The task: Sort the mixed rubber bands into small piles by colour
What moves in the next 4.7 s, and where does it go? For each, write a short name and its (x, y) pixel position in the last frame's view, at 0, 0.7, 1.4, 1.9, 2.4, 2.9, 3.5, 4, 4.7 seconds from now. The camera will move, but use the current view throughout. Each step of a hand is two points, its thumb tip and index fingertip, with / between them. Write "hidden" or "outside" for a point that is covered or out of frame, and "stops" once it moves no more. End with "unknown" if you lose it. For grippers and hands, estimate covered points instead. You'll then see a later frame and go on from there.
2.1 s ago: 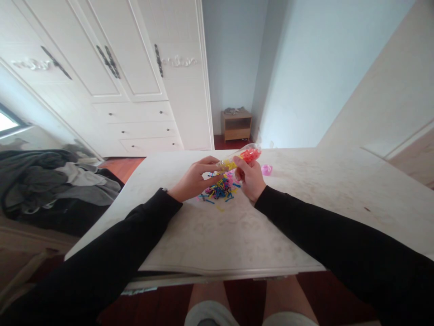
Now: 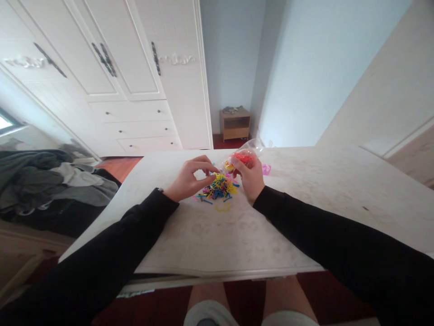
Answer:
clear plastic bottle: (244, 156) (239, 159) (244, 156) (235, 158) (244, 154) (240, 159) (243, 156) (237, 160) (242, 155)
left hand: (218, 176)/(221, 175) (221, 174)/(225, 171) (220, 177)/(216, 172) (213, 170)/(211, 172) (217, 173)/(222, 169) (223, 177)/(229, 171) (220, 175)/(216, 174) (225, 187)/(234, 167) (221, 176)/(219, 175)
right hand: (231, 157)/(237, 158) (227, 161)/(229, 167) (234, 157)/(239, 162) (224, 170)/(232, 165) (232, 155)/(236, 157) (229, 160)/(234, 166) (231, 155)/(235, 163) (227, 162)/(232, 167) (231, 157)/(237, 167)

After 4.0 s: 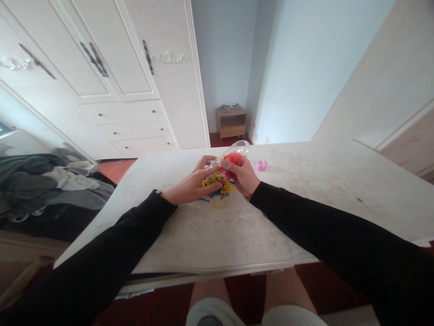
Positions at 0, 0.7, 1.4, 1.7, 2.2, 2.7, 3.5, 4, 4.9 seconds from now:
clear plastic bottle: (231, 157) (236, 152) (231, 154) (244, 149) (231, 157) (239, 151) (235, 154) (237, 153) (239, 152)
left hand: (221, 184)/(228, 165) (216, 173)/(214, 173) (207, 173)/(210, 169) (210, 174)/(211, 171) (212, 175)/(213, 172) (214, 173)/(218, 165) (217, 172)/(217, 168) (211, 170)/(207, 173) (215, 179)/(215, 169)
right hand: (221, 159)/(227, 164) (225, 154)/(232, 164) (218, 165)/(227, 161) (221, 161)/(229, 157) (216, 168)/(224, 160) (227, 150)/(232, 155) (224, 154)/(228, 158) (221, 159)/(232, 156) (225, 158)/(231, 153)

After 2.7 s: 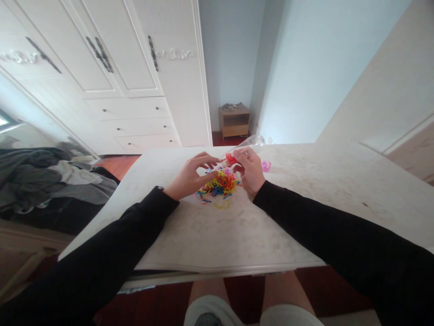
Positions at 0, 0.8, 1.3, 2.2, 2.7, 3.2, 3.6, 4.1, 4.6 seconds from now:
clear plastic bottle: (244, 151) (240, 154) (243, 152) (245, 152) (249, 147) (239, 151) (231, 167) (300, 142) (301, 150)
pile of multicoloured rubber bands: (219, 185) (219, 185) (219, 185) (219, 185) (226, 185) (227, 183) (229, 187) (233, 186) (233, 186)
left hand: (218, 172)/(223, 165) (221, 172)/(222, 168) (216, 170)/(212, 172) (219, 178)/(219, 168) (228, 200)/(235, 169) (227, 186)/(230, 170) (227, 184)/(229, 168) (229, 181)/(231, 168) (229, 182)/(233, 171)
right hand: (233, 150)/(237, 154) (229, 154)/(233, 158) (226, 158)/(237, 156) (231, 158)/(236, 153) (240, 146)/(242, 145) (231, 156)/(236, 149) (231, 174)/(228, 160) (291, 152)/(297, 143) (288, 162)/(299, 153)

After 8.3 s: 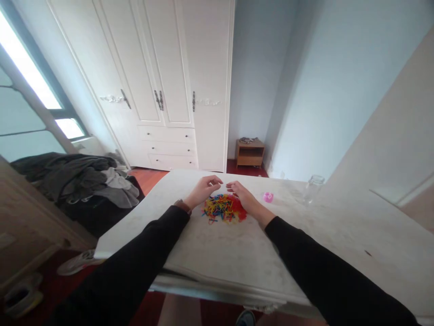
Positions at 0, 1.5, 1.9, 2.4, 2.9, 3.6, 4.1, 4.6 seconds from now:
pile of multicoloured rubber bands: (223, 207) (217, 208) (213, 203) (208, 207) (210, 206) (216, 208) (212, 208) (208, 206)
left hand: (220, 186)/(222, 185) (218, 223)/(226, 200) (216, 202)/(217, 200) (210, 192)/(211, 194) (217, 208)/(217, 204) (223, 217)/(226, 204) (217, 210)/(221, 212) (212, 200)/(218, 200)
right hand: (231, 185)/(226, 189) (235, 189)/(234, 194) (233, 203)/(227, 200) (228, 201)/(225, 201) (234, 204)/(226, 202) (233, 198)/(228, 197) (231, 201)/(228, 201) (231, 202)/(228, 202)

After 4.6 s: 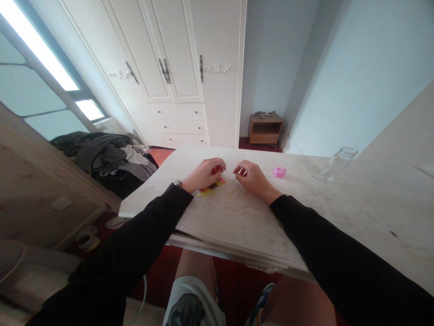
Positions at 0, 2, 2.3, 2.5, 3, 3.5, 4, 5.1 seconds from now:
pile of multicoloured rubber bands: (214, 178) (216, 179) (216, 180) (210, 178) (203, 178) (209, 181) (199, 174) (207, 178)
left hand: (218, 173)/(224, 173) (229, 189)/(232, 182) (225, 183)/(228, 180) (218, 178)/(221, 178) (206, 166)/(207, 167) (212, 192)/(220, 174) (206, 162)/(206, 163) (212, 186)/(216, 173)

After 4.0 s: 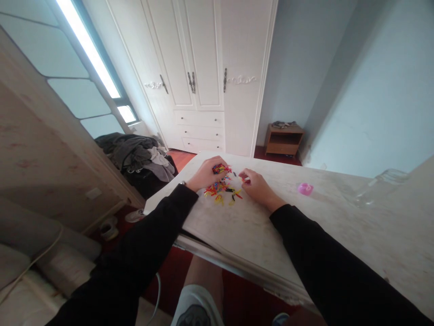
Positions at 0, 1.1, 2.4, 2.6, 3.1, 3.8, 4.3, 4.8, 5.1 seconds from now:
left hand: (228, 171)/(227, 171) (231, 196)/(235, 183) (233, 187)/(233, 188) (227, 179)/(231, 179) (234, 187)/(239, 177) (232, 175)/(229, 179) (226, 189)/(230, 178) (229, 189)/(227, 185) (226, 177)/(224, 176)
right hand: (245, 184)/(239, 179) (247, 184)/(242, 181) (247, 181)/(244, 178) (246, 181)/(243, 179) (245, 181)/(242, 180) (244, 183)/(241, 183) (243, 183)/(240, 184) (240, 189)/(237, 187) (237, 189)/(235, 186)

